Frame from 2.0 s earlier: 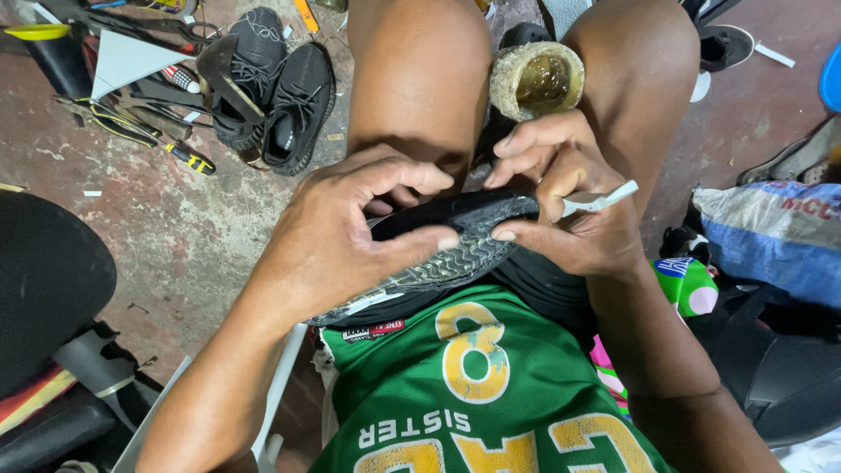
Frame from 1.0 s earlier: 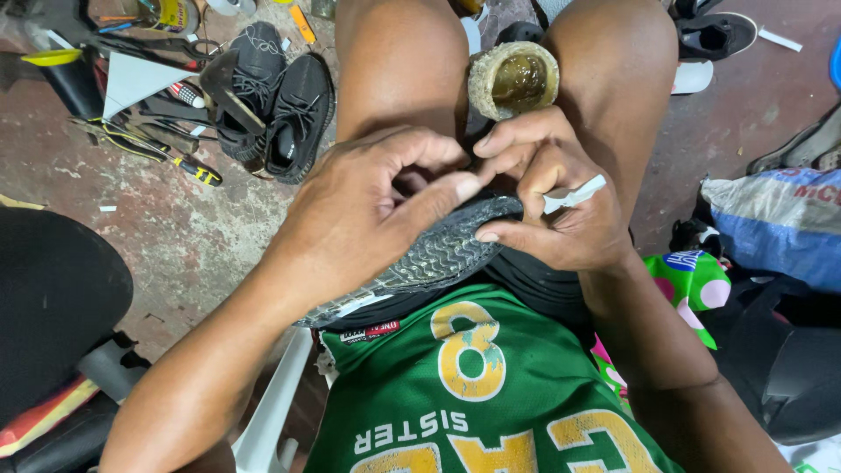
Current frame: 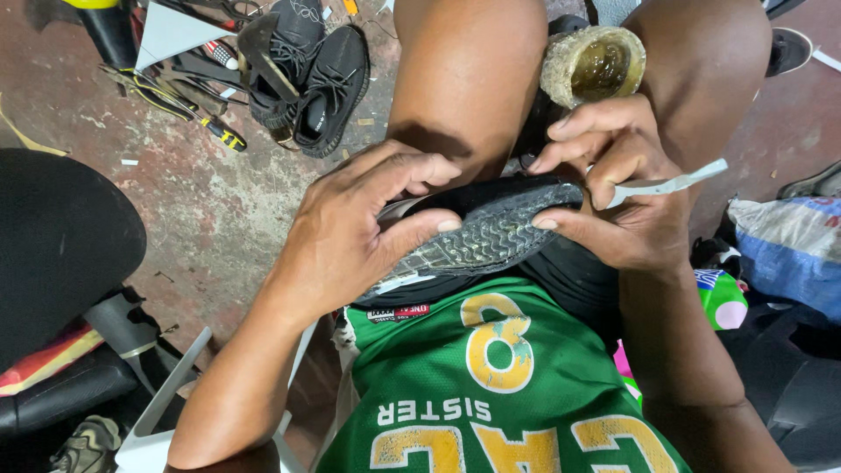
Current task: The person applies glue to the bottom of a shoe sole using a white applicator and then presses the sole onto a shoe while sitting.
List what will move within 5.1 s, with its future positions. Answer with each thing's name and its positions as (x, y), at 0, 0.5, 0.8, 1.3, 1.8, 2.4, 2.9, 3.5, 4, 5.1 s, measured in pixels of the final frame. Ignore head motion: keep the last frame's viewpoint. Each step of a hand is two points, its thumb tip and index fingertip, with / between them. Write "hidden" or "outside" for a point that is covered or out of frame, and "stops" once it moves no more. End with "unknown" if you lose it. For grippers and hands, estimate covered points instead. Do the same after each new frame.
black and white shoe: (460, 236) (470, 233) (471, 231) (487, 221) (501, 232) (454, 226) (450, 196) (443, 192) (444, 192) (388, 150)
white strip glue applicator: (666, 184) (683, 188) (684, 186) (666, 191) (637, 190) (621, 158) (638, 102) (557, 120) (511, 112) (521, 4)
left hand: (456, 229)/(445, 171) (450, 260)/(443, 165) (448, 250)/(436, 168) (512, 237)/(492, 138) (557, 213)/(535, 118) (399, 152)/(371, 73) (332, 242)/(361, 175) (324, 228)/(358, 171) (335, 219)/(360, 169) (252, 137)/(376, 152)
right hand: (540, 226)/(600, 205) (545, 229)/(607, 204) (545, 226)/(606, 199) (550, 221)/(607, 204) (546, 219)/(606, 203) (534, 207)/(604, 195) (549, 197)/(593, 164) (490, 226)/(552, 144) (465, 224)/(544, 142) (455, 16)/(488, 36)

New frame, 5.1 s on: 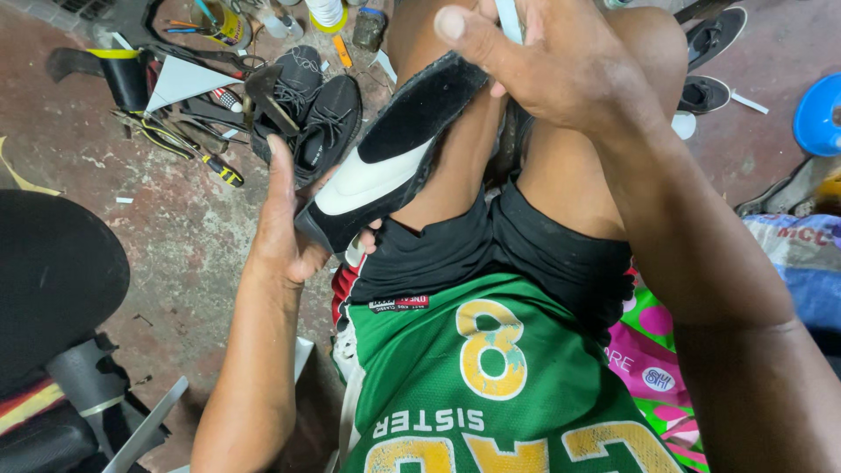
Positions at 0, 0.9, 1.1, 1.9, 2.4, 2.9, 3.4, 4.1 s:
black and white shoe: (392, 151) (413, 154) (421, 164) (429, 187) (430, 196) (417, 203) stops
white strip glue applicator: (509, 18) (536, 34) (543, 33) (528, 50) (522, 53) (456, 63) (427, 81) (432, 81)
left hand: (264, 141)/(375, 162) (271, 159)/(338, 139) (271, 165)/(330, 132) (309, 218)/(317, 139) (328, 227)/(318, 140) (334, 232)/(320, 145) (322, 241)/(327, 149) (324, 234)/(334, 147)
right hand: (455, 26)/(481, 47) (480, 113)/(500, 32) (501, 94)/(501, 43) (489, 138)/(537, 103) (482, 152)/(525, 104) (443, 181)/(486, 92) (431, 204)/(454, 78) (440, 192)/(472, 84)

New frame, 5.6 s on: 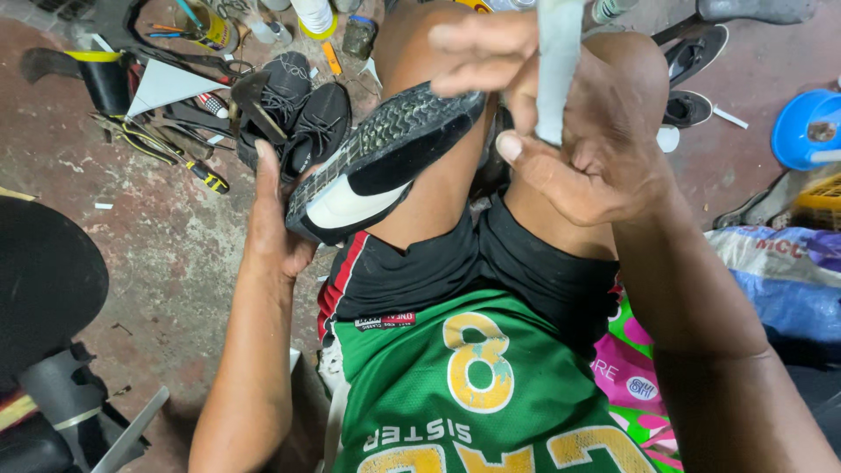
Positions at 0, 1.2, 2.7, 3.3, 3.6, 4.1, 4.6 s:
black and white shoe: (384, 160) (353, 116) (303, 101) (441, 114) (471, 87) (431, 137) (419, 148)
white strip glue applicator: (557, 66) (566, 209) (787, 123) (583, 218) (608, 193) (519, 183) (489, 214)
left hand: (253, 145)/(338, 161) (200, 204)/(291, 131) (118, 283)/(181, 124) (281, 302)/(318, 152) (356, 283)/(366, 165) (260, 170)/(265, 184) (394, 189)/(360, 157)
right hand: (504, 134)/(534, 130) (506, 287)/(511, 270) (779, 133)/(743, 145) (472, 350)/(508, 201) (443, 274)/(548, 179) (463, 254)/(516, 165) (456, 260)/(511, 196)

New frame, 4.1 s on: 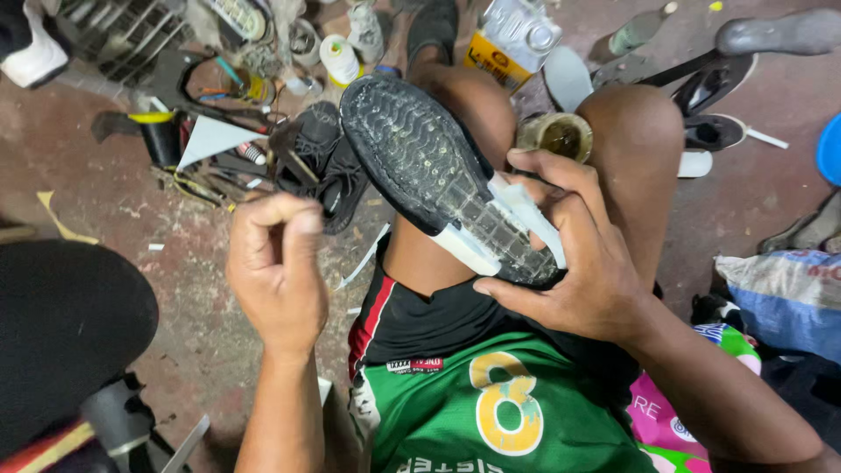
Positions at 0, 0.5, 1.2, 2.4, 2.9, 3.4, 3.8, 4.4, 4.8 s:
black and white shoe: (447, 181) (437, 193) (444, 196) (457, 228) (462, 223) (460, 224) (462, 222) (497, 111) (484, 130)
white strip glue applicator: (530, 217) (504, 246) (526, 237) (536, 221) (544, 202) (539, 194) (532, 186) (643, 123) (627, 203)
left hand: (301, 220)/(305, 231) (417, 230)/(387, 206) (359, 179)/(352, 194) (442, 191)/(395, 113) unknown
right hand: (484, 284)/(525, 202) (477, 289)/(522, 229) (484, 289)/(516, 207) (504, 310)/(545, 246) (511, 305)/(525, 214) (507, 302)/(510, 195) (501, 297)/(499, 172) (553, 232)/(551, 105) (524, 319)/(564, 158)

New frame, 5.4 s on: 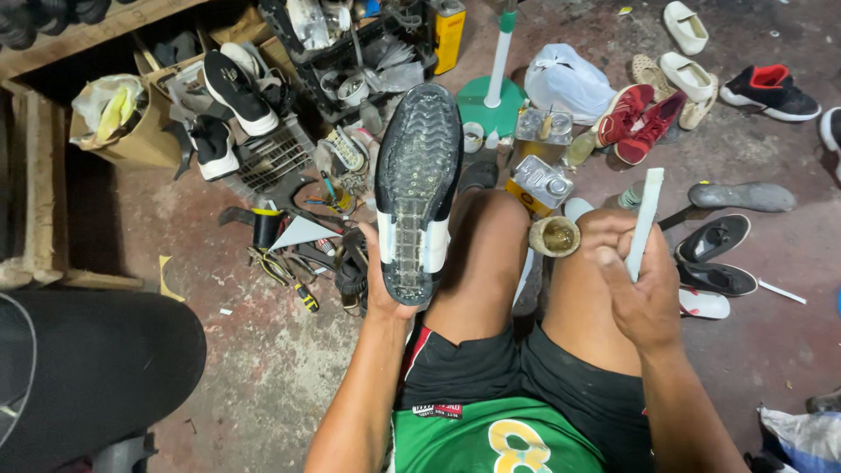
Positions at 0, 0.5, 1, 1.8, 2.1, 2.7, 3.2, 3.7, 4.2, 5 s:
black and white shoe: (418, 194) (421, 211) (400, 212) (315, 182) (276, 122) (300, 41) outside outside (305, 5) hidden
white strip glue applicator: (644, 223) (617, 202) (542, 215) (616, 163) (635, 175) (664, 182) hidden hidden hidden (650, 209)
crusty glue jar: (555, 236) (555, 236) (551, 257) (596, 226) (614, 238) (639, 270) (683, 313) (692, 306) (685, 316) (592, 265)
left hand: (363, 225)/(413, 203) (354, 235)/(409, 218) (337, 228)/(386, 210) (271, 193)/(302, 185) (232, 136)/(261, 126) (254, 53)/(289, 46) outside outside (264, 7)/(269, 23) (523, 212)/(510, 163)
right hand: (608, 249)/(607, 233) (566, 242)/(593, 202) (527, 263)/(548, 206) (563, 229)/(587, 183) (558, 231)/(577, 190) (537, 210)/(546, 176) (534, 180)/(539, 150) (527, 170)/(527, 143) (547, 178)/(545, 154) (611, 239)/(659, 191)

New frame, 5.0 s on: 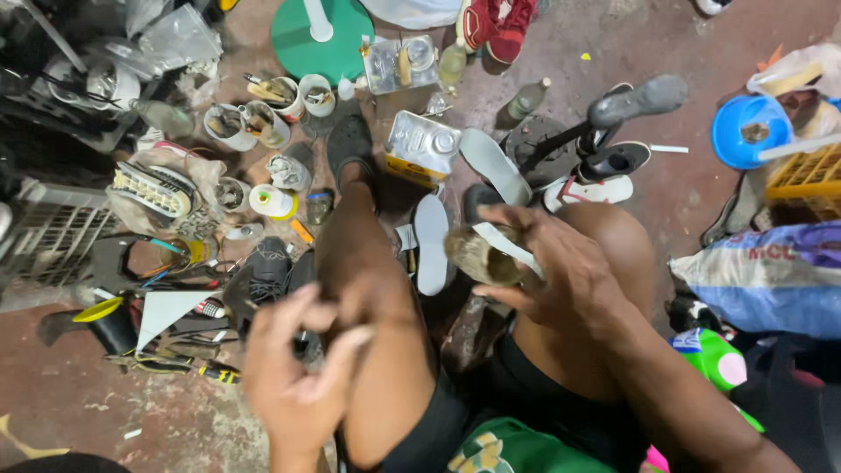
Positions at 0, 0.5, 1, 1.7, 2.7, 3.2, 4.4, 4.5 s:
white strip glue applicator: (507, 247) (686, 171) (606, 253) (598, 255) hidden hidden hidden hidden
crusty glue jar: (484, 255) (480, 260) (335, 248) (278, 283) (416, 299) (396, 342) (430, 350) (420, 351)
silver and red jar lid: (548, 243) (548, 243) (548, 243) (545, 234) (539, 266) (439, 326) (457, 315) (454, 326)
left hand: (366, 323)/(312, 284) (458, 286)/(465, 231) (385, 263)/(318, 237) (312, 283)/(290, 244) (424, 331)/(403, 268) (408, 367)/(405, 319) (440, 362)/(441, 342) (432, 359)/(439, 336)
right hand: (481, 293)/(508, 220) (655, 234)/(627, 203) (600, 268)/(593, 268) (546, 238)/(556, 209) (546, 306)/(529, 238) (452, 365)/(423, 299) (444, 318)/(422, 292) (431, 355)/(414, 286)

